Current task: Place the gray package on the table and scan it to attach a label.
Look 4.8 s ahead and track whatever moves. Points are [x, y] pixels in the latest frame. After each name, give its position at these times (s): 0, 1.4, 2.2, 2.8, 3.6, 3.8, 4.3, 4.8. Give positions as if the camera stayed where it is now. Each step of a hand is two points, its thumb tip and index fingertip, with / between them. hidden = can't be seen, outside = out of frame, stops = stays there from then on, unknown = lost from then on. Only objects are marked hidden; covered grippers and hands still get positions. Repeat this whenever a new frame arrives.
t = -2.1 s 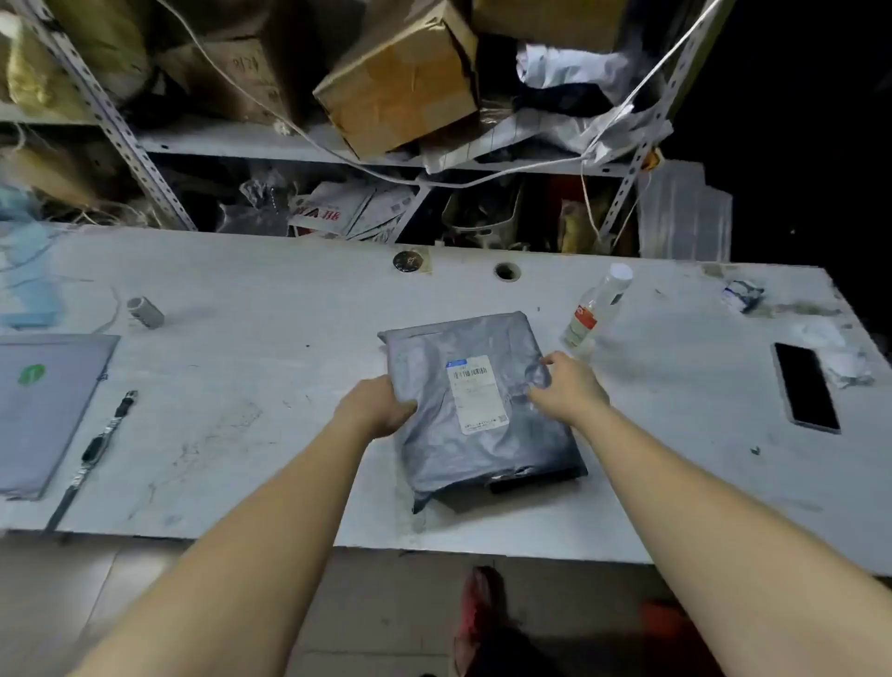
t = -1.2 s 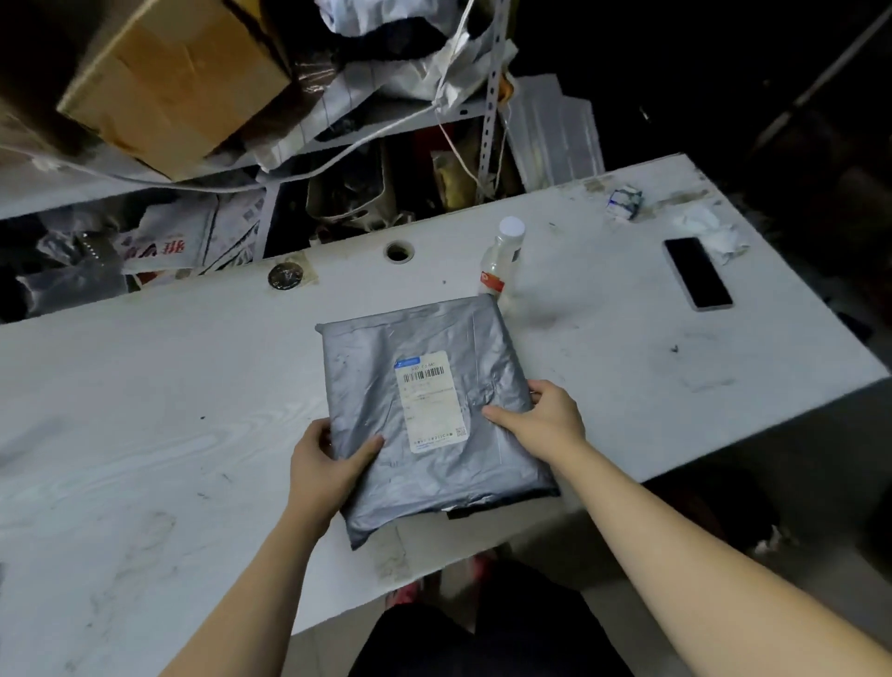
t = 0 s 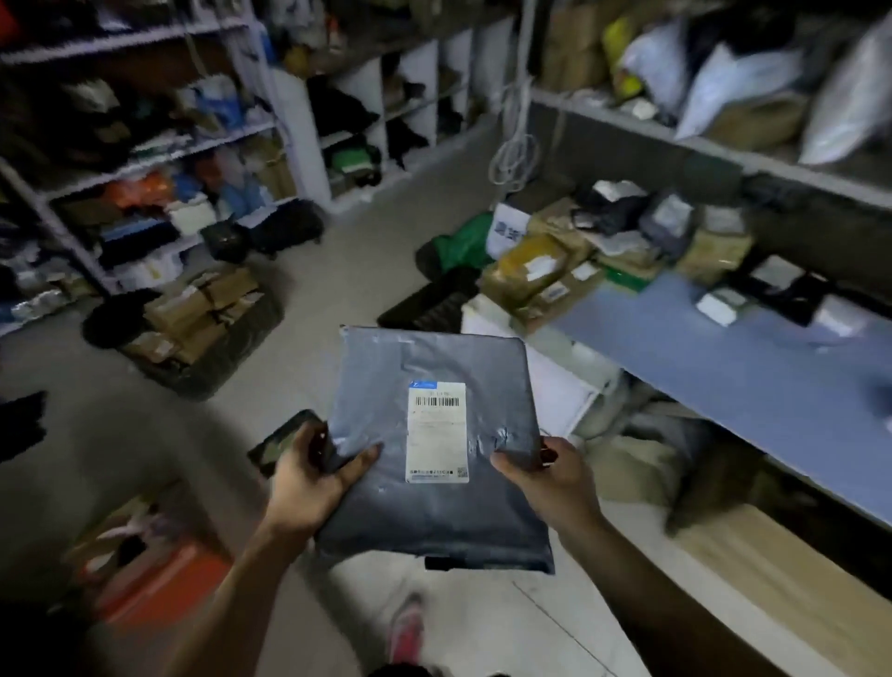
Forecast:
gray package: [438, 447] [797, 401] [778, 413] [789, 409] [796, 405] [801, 404] [814, 396] [814, 396]
left hand: [381, 454]/[347, 446] [775, 393]/[741, 360] [762, 401]/[710, 368] [771, 399]/[718, 372] [771, 400]/[724, 373] [772, 399]/[723, 366] outside outside
right hand: [492, 455]/[513, 453] [852, 418]/[864, 440] outside outside outside outside outside outside

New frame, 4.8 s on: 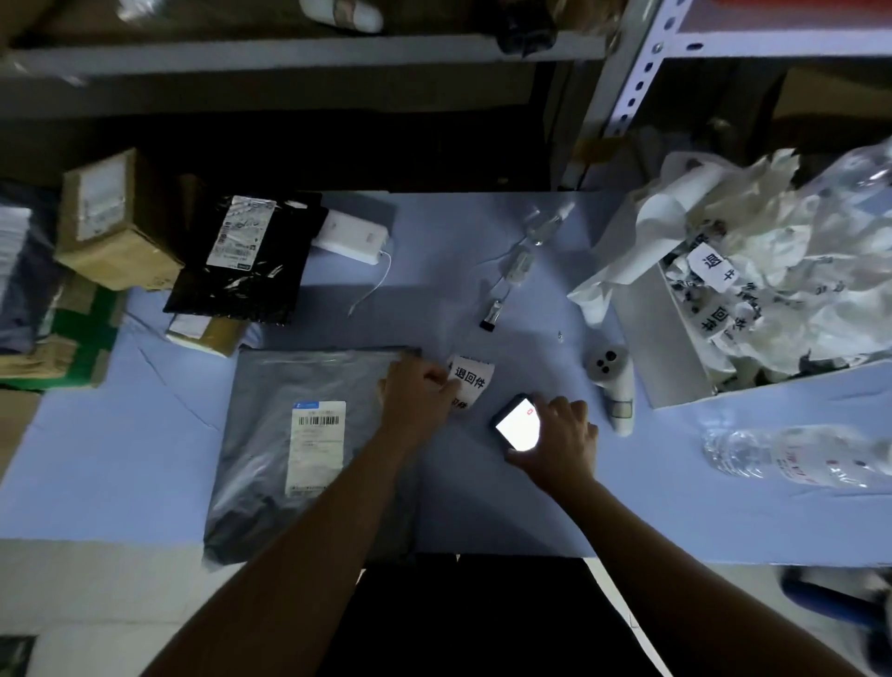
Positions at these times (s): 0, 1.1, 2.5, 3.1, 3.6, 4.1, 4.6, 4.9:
handheld phone scanner: [532, 438] [554, 447] stops
strip of label stickers: [468, 381] [421, 373] [440, 409] [450, 397] stops
white return label: hidden hidden [415, 362] [329, 340] [274, 379] [300, 391] [319, 380] [322, 380]
left hand: [456, 383]/[446, 384] [412, 365]/[400, 311] [411, 384]/[417, 367] [311, 344]/[315, 355] [261, 443]/[236, 382] [282, 386]/[281, 400] [310, 380]/[308, 365] [273, 398]/[273, 386]
right hand: [503, 452]/[531, 399] [413, 407]/[422, 389] [423, 394]/[419, 386] [436, 405]/[469, 390] [276, 381]/[297, 354] [308, 390]/[311, 387] [328, 373]/[330, 379] [355, 393]/[358, 375]

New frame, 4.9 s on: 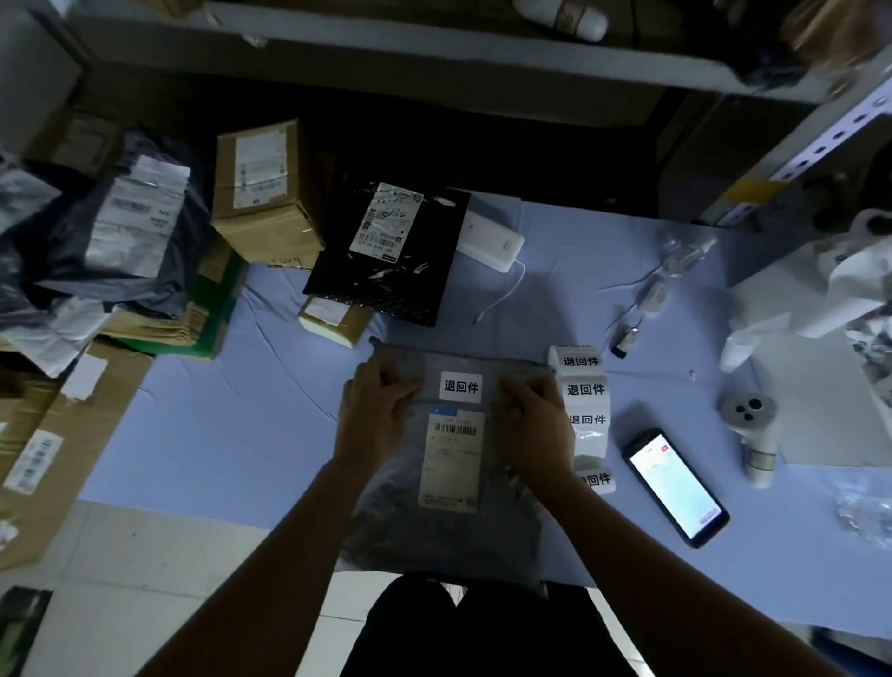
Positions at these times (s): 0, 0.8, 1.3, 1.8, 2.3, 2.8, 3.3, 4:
gray package: [449, 468] [430, 514] outside outside outside outside outside [111, 392]
white return label: [461, 387] [442, 412] [103, 608] outside outside outside outside [121, 364]
left hand: [412, 399]/[411, 386] [374, 523]/[333, 470] outside outside outside outside outside [78, 404]/[76, 383]
right hand: [496, 405]/[500, 388] [484, 519]/[516, 488] outside/[284, 604] outside outside outside outside [114, 411]/[154, 397]

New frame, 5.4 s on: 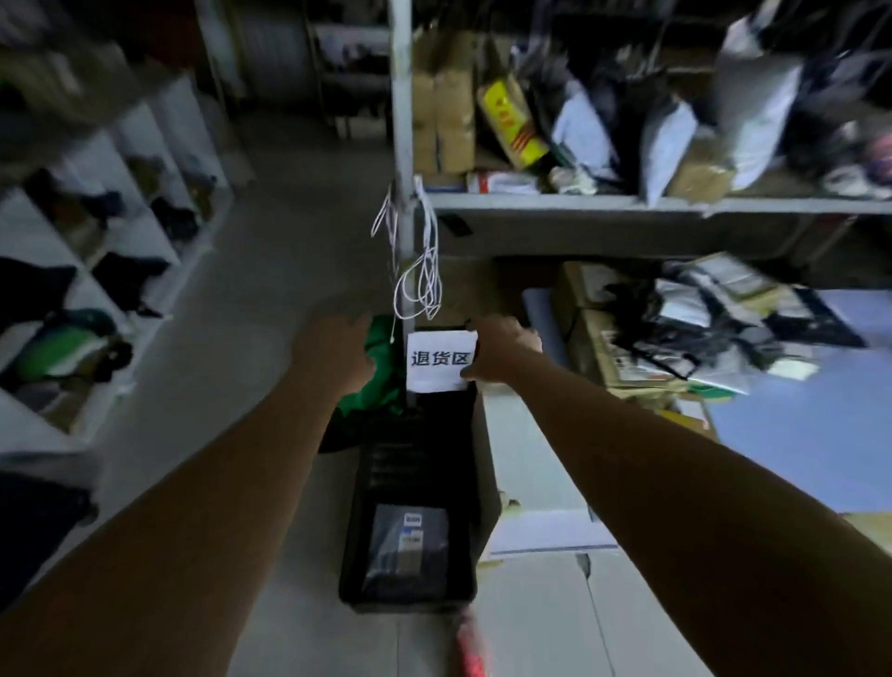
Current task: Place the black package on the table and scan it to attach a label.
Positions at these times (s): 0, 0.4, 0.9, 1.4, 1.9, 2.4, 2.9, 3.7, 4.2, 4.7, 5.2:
black package: [676, 314] [676, 314] [676, 314] [675, 310] [680, 298] [877, 261] outside outside outside outside outside
left hand: [372, 358]/[368, 310] [541, 351]/[532, 297] [723, 321]/[692, 282] [676, 298]/[649, 310] [698, 289]/[658, 280] outside/[881, 259] outside outside outside outside outside
right hand: [461, 373]/[467, 333] [629, 362]/[627, 310] [822, 346]/[807, 293] [700, 322]/[710, 326] [703, 306]/[710, 314] outside outside outside outside outside outside

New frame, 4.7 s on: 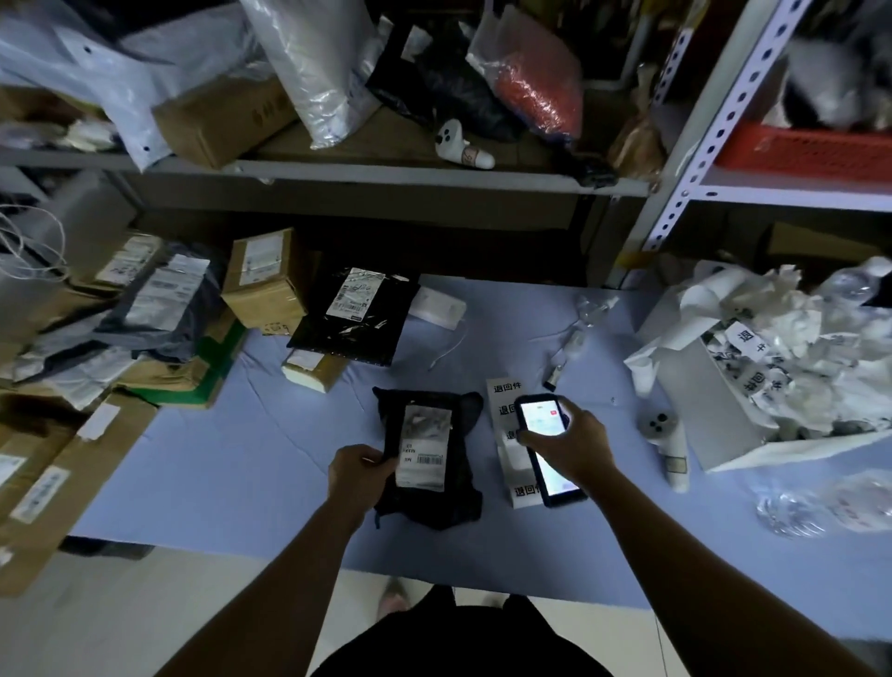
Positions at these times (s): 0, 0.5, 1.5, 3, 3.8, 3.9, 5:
handheld phone scanner: [551, 448] [530, 496] [530, 501] [607, 484] stops
strip of label stickers: [510, 441] [510, 441] [510, 441] [525, 434] [522, 448] [520, 449] [527, 464]
black package: [428, 454] [428, 439] [434, 434] stops
white return label: hidden hidden hidden hidden hidden [520, 411] [466, 393]
left hand: [397, 462]/[384, 479] [403, 443]/[393, 454] [412, 437]/[401, 443] [546, 399]/[536, 384] [524, 415]/[515, 420] [517, 415]/[507, 426] [455, 387]/[453, 373]
right hand: [517, 434]/[544, 405] [496, 513]/[497, 460] [492, 511]/[502, 454] [552, 394]/[547, 403] [532, 413]/[521, 416] [526, 417]/[515, 417] [475, 396]/[480, 378]

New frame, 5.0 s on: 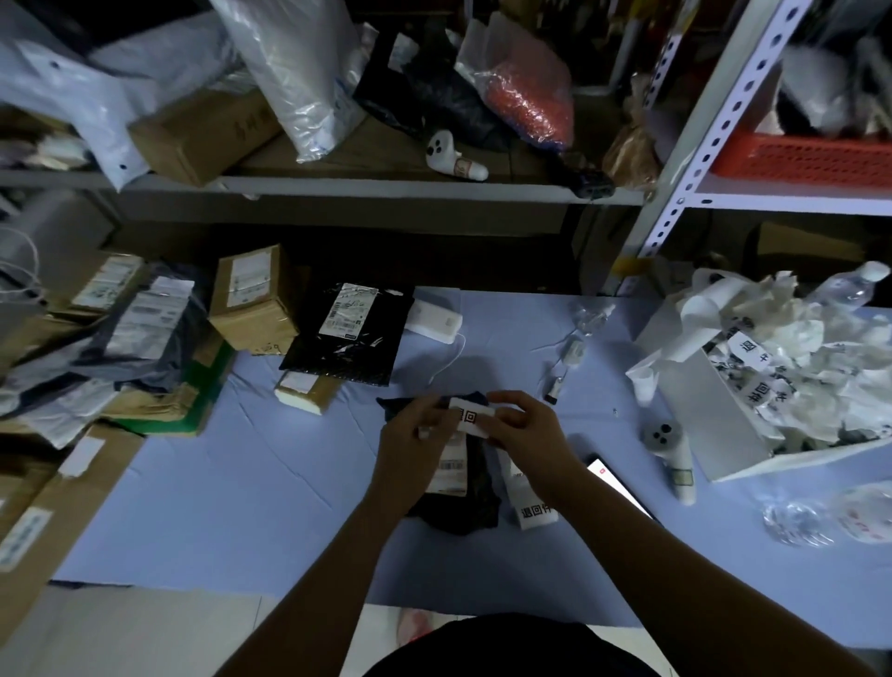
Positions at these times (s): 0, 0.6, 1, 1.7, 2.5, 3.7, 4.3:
black package: [449, 472] [449, 472] [449, 472] [422, 478] outside outside outside
white return label: [471, 417] [445, 425] [440, 429] [429, 451] outside outside [1, 470]
left hand: [460, 413]/[457, 398] [434, 421]/[437, 422] [431, 428]/[426, 425] [407, 465]/[407, 464] outside outside outside
right hand: [480, 419]/[484, 400] [448, 428]/[465, 413] [452, 427]/[454, 420] [437, 468]/[446, 455] outside outside outside/[22, 476]

